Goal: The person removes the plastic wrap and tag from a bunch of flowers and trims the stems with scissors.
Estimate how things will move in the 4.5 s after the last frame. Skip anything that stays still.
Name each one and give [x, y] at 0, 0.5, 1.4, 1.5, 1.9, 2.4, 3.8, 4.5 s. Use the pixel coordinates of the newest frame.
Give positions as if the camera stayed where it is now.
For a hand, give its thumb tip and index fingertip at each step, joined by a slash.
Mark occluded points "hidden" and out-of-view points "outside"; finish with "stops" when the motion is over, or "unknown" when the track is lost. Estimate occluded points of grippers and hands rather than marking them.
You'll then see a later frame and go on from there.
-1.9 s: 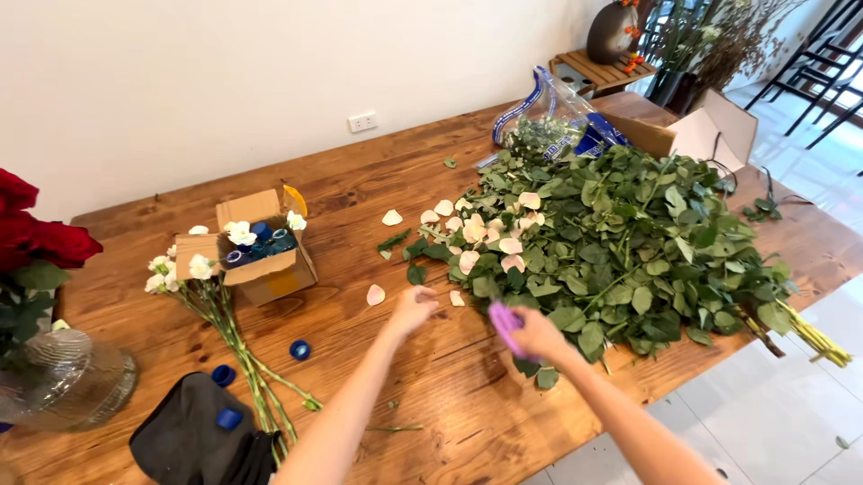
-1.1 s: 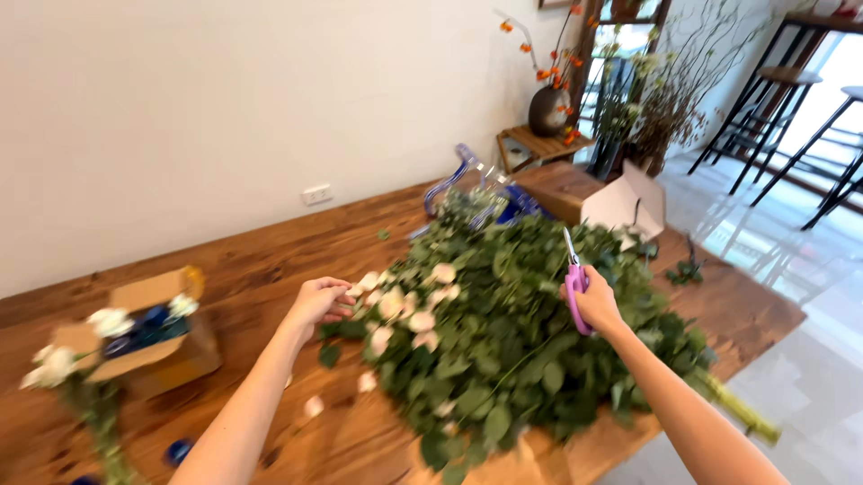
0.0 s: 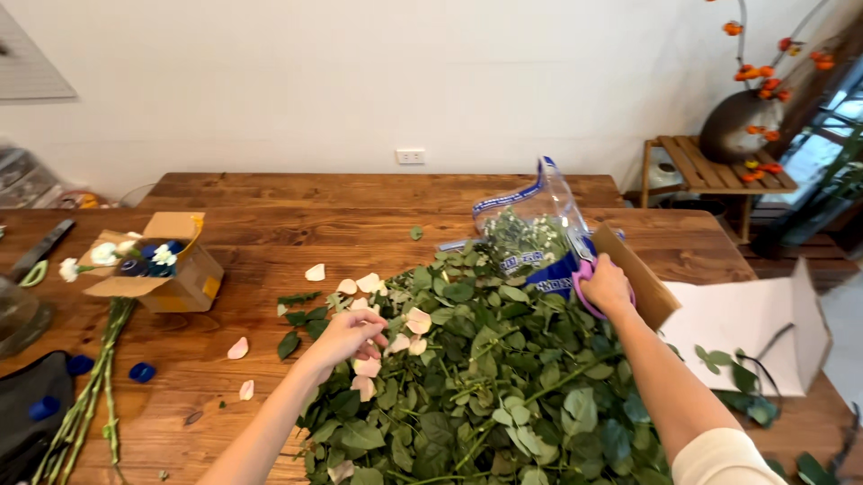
purple-handled scissors: [584, 273] [614, 250] [781, 9] [734, 5] [530, 237] [476, 270] [392, 430] [425, 457]
flower bunch in blue plastic sleeve: [550, 267] [569, 250] [692, 182] [656, 175] [485, 248] [432, 275] [335, 321] [307, 346]
left hand: [381, 326]/[388, 324] [378, 325]/[385, 323] [740, 363]/[629, 242] [737, 356]/[619, 263] [565, 315]/[490, 308] [501, 345]/[445, 334] [363, 387]/[331, 367] [319, 432]/[329, 438]
right hand: [580, 274]/[597, 267] [602, 251]/[617, 253] [780, 27]/[796, 2] [707, 27]/outside [534, 262]/[524, 240] [445, 283]/[477, 276] [368, 445]/[387, 421] [392, 457]/[420, 443]

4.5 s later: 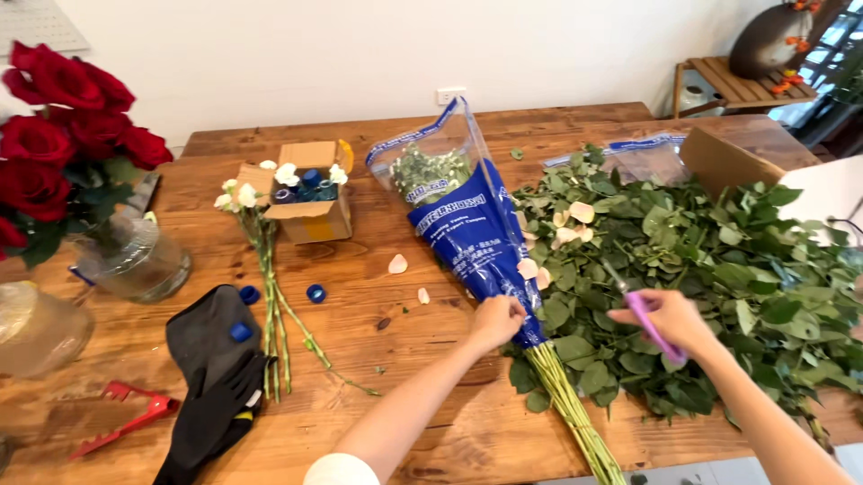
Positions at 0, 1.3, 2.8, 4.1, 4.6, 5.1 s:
purple-handled scissors: [641, 311] [532, 331] [533, 330] [534, 346] stops
short white carnation: [337, 175] [337, 175] [337, 175] [337, 175] [312, 185] [306, 184]
left hand: [519, 316]/[528, 319] [393, 333]/[399, 332] [264, 393]/[260, 389] [332, 202]/[334, 185] [310, 203]/[319, 185] [304, 204]/[316, 182]
right hand: [613, 315]/[621, 307] [518, 346]/[527, 337] [517, 345]/[527, 335] [518, 357]/[530, 346] stops

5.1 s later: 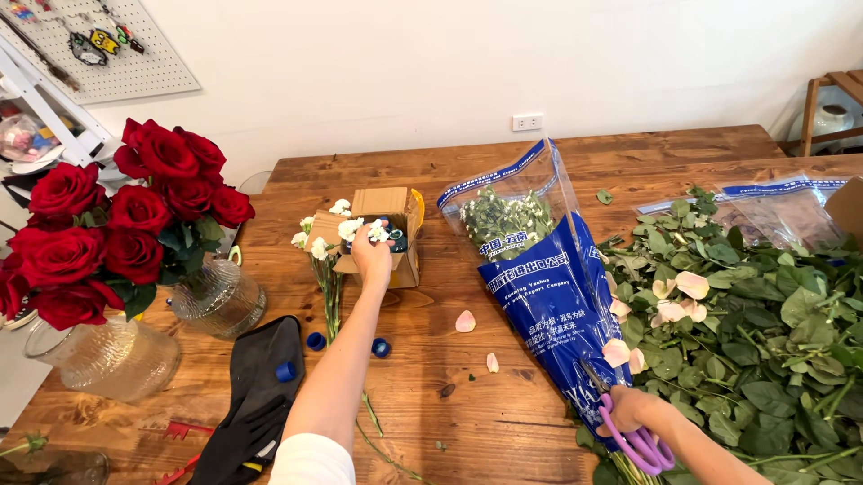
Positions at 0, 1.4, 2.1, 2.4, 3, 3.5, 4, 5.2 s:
purple-handled scissors: [618, 415] [616, 410] [616, 410] [616, 410] [613, 411] [707, 475] outside [709, 479]
short white carnation: [379, 232] [380, 218] [407, 229] stops
left hand: [375, 249]/[388, 226] [376, 226]/[380, 224] [389, 237]/[381, 218] [387, 244]/[382, 227] [555, 373]/[569, 372] [624, 436]/[623, 417] [601, 435]/[623, 417] [619, 446]/[624, 425]
right hand: [598, 432]/[618, 417] [596, 427]/[616, 414] [596, 427]/[616, 422] [595, 429]/[617, 416] [585, 424]/[611, 403] [695, 484]/[670, 474] [692, 465]/outside [676, 445]/outside

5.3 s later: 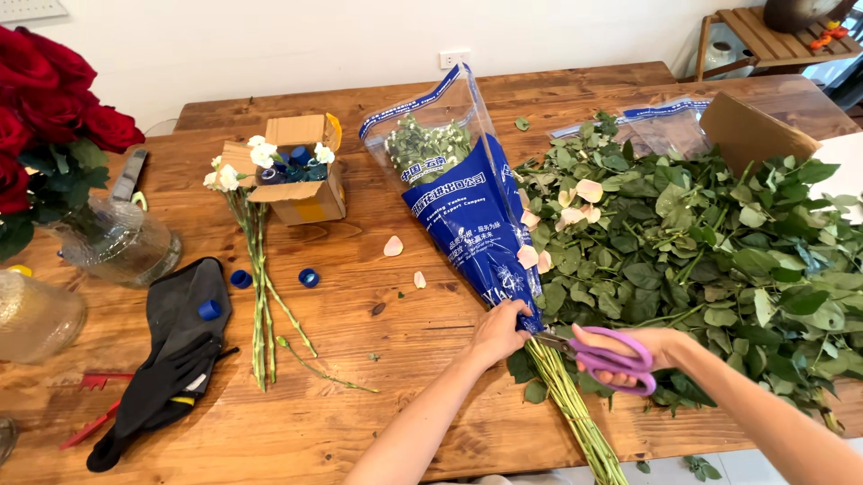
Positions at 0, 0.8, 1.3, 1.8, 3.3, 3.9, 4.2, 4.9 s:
purple-handled scissors: [596, 354] [559, 338] [513, 361] [581, 329] [593, 369] [613, 385] [614, 384] [616, 356]
flower bunch in blue plastic sleeve: [475, 229] [471, 229] [439, 225] [459, 236] [473, 241] stops
green and white sachet: hidden hidden hidden [534, 326] [558, 351] [545, 349] stops
left hand: [527, 337]/[530, 319] [523, 310]/[480, 295] [507, 285]/[450, 298] [503, 299]/[490, 287] [553, 340]/[558, 337] [540, 339]/[539, 343] [536, 339]/[536, 342] [547, 342]/[542, 342]
right hand: [577, 330]/[584, 370] [528, 357]/[544, 330] [515, 369]/[511, 347] [555, 333]/[566, 325] [569, 373]/[575, 365] [595, 369]/[602, 400] [592, 358]/[614, 402] [574, 330]/[598, 372]

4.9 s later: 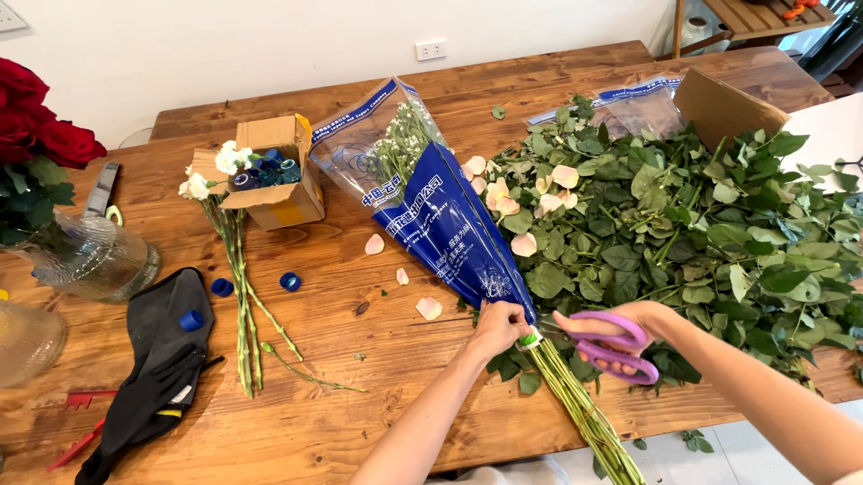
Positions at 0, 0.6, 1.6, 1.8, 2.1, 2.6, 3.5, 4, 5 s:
purple-handled scissors: [599, 342] [594, 309] [541, 334] [541, 333] [537, 330] [503, 308] outside hidden hidden
green and white sachet: [529, 338] [532, 347] [518, 359] [512, 350] [468, 314] [317, 324] hidden hidden hidden
left hand: [533, 332]/[528, 332] [541, 341]/[537, 340] [509, 359]/[508, 346] [506, 357]/[498, 355] [460, 317]/[456, 325] [331, 331]/[315, 325] outside unknown
right hand: [556, 319]/[582, 359] [545, 312]/[592, 333] [531, 350]/[540, 323] [532, 349]/[540, 319] [532, 345]/[539, 321] [482, 330]/[497, 294] outside unknown

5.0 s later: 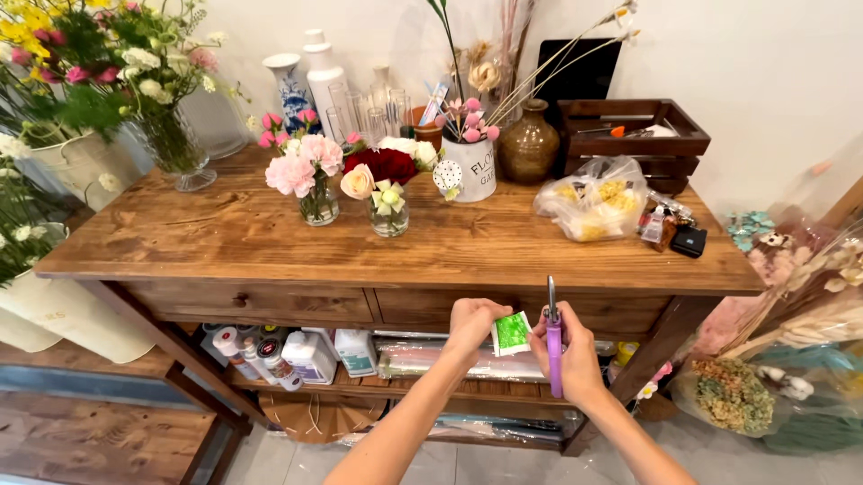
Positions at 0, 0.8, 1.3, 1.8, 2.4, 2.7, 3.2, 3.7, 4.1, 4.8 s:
purple-handled scissors: [553, 337] [546, 314] [585, 349] [652, 356] [635, 313] [620, 314] [620, 351] [603, 345] [460, 367] outside
green and white sachet: [511, 333] [506, 316] [547, 341] [605, 354] [589, 340] [563, 344] [538, 345] [538, 345] hidden hidden
wooden drawer with knob: [519, 309] [519, 309] [519, 309] [511, 311] [514, 372] [521, 398] [521, 398] [521, 360] [491, 324] hidden
left hand: [510, 312]/[514, 313] [508, 306]/[508, 307] [511, 317]/[516, 314] [533, 331]/[527, 328] [544, 407]/[538, 406] [532, 337]/[534, 331] [551, 329]/[548, 331] [487, 284]/[486, 300] [388, 349]/[380, 377] outside
right hand: [527, 335]/[538, 327] [516, 308]/[527, 300] [556, 348]/[561, 337] [615, 362]/[623, 349] [604, 327]/[616, 308] [583, 329]/[596, 311] [593, 371]/[610, 346] [592, 355]/[600, 338] [434, 374]/[443, 369] outside

